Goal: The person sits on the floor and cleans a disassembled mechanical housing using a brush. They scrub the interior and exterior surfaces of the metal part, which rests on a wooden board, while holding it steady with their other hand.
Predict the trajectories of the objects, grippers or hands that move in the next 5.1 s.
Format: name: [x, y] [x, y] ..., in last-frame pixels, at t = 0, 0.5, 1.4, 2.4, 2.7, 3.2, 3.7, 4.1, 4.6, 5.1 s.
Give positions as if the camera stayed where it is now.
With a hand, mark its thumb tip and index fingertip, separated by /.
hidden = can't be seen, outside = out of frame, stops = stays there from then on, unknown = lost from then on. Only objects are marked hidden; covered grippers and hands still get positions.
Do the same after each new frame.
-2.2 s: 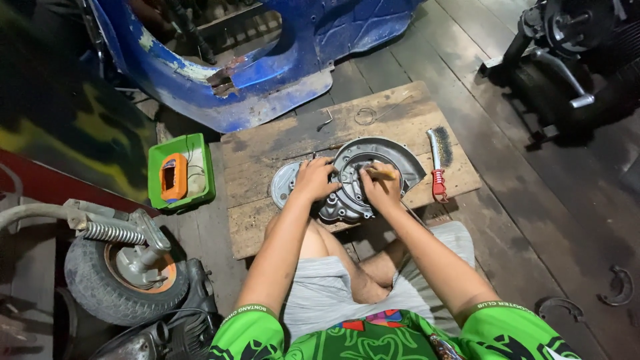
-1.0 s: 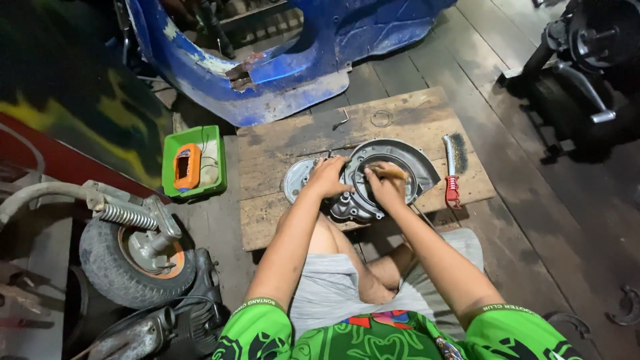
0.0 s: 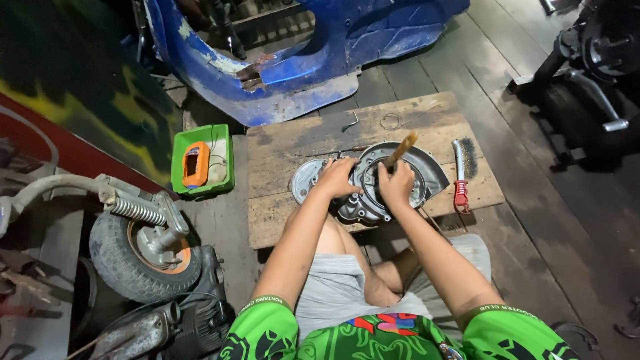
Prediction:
wooden-handled paintbrush: [397, 153] [399, 153] [396, 174] [382, 175] [387, 175] [395, 174] [396, 172] [393, 174] [403, 171] [398, 174]
left hand: [362, 191]/[357, 159] [362, 191]/[357, 161] [363, 192]/[357, 160] [361, 193]/[359, 162] [362, 193]/[359, 166] [362, 193]/[361, 170] stops
right hand: [379, 166]/[389, 169] [379, 167]/[391, 171] [376, 170]/[382, 167] [369, 173]/[373, 166] [371, 171]/[375, 165] [377, 171]/[381, 165] [379, 169]/[383, 163] [375, 164]/[378, 155] [388, 166]/[391, 158] [383, 169]/[386, 164]

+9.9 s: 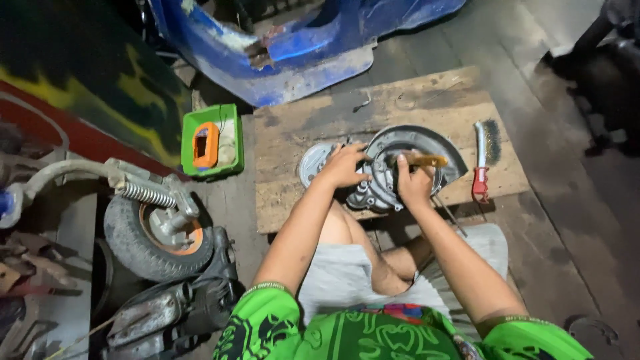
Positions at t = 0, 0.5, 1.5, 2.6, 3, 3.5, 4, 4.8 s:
left hand: [369, 178]/[369, 161] [370, 179]/[370, 161] [371, 178]/[369, 160] [373, 178]/[371, 155] [373, 178]/[372, 157] [373, 175]/[370, 154] [371, 176]/[369, 154] [352, 141]/[345, 127]

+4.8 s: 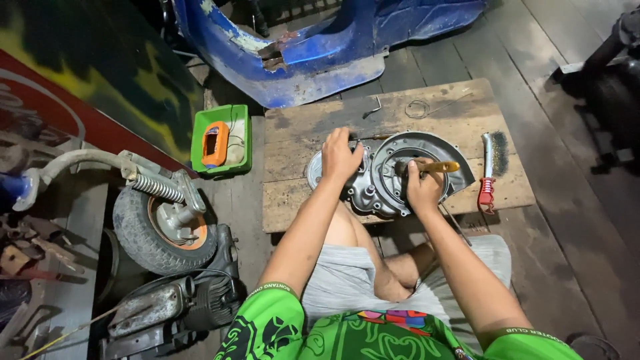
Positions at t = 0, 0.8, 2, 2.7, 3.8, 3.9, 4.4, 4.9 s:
wooden-handled paintbrush: [430, 167] [432, 165] [390, 140] [395, 131] [377, 146] stops
left hand: [360, 146]/[353, 133] [359, 142]/[357, 140] [352, 146]/[353, 138] [347, 130]/[344, 129] [337, 123]/[340, 124] [337, 123]/[340, 126] [341, 125]/[343, 127] [342, 126]/[345, 128]
right hand: [411, 162]/[413, 163] [412, 162]/[414, 162] [370, 138]/[376, 137] [376, 129]/[380, 134] [363, 144]/[367, 138] [364, 148]/[369, 148] [362, 153]/[365, 153] [364, 155]/[366, 155]

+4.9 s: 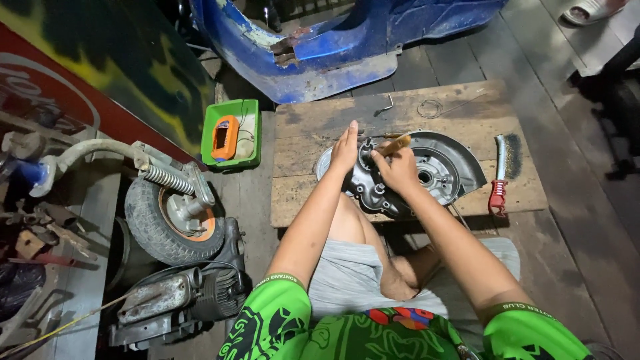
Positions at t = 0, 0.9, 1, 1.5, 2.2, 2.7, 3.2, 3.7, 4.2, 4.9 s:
wooden-handled paintbrush: [391, 148] [394, 144] [400, 145] [395, 151] [445, 156] [426, 150] [445, 145] [448, 144] [411, 148] [420, 152]
left hand: [352, 125]/[355, 126] [356, 119]/[355, 125] [356, 121]/[356, 126] [363, 126]/[362, 138] [396, 158]/[375, 131] [388, 193]/[380, 136] stops
right hand: [373, 154]/[375, 154] [378, 150]/[383, 149] [378, 151]/[381, 155] [373, 157]/[377, 155] [424, 149]/[431, 149] [403, 159]/[405, 163] [432, 145]/[437, 149] [431, 153]/[433, 164] [394, 151]/[401, 155] [401, 155]/[402, 158]

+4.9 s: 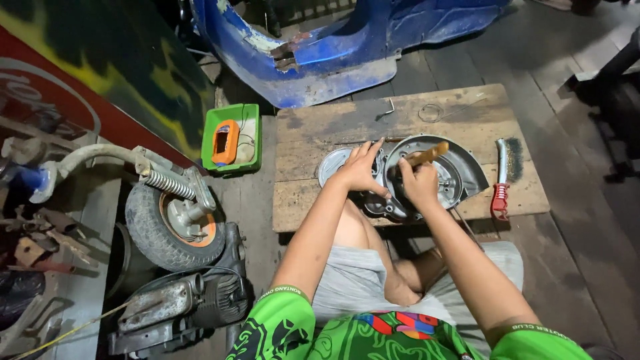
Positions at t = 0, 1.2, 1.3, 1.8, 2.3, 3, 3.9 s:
wooden-handled paintbrush: [421, 158] [437, 167] [435, 163] [445, 169] [455, 172] [441, 159] [437, 152]
right hand: [402, 161]/[403, 164] [413, 168]/[414, 172] [416, 174]/[416, 181] [433, 183]/[444, 190] [436, 176]/[438, 182] [417, 159]/[423, 158] [427, 159]/[429, 154]

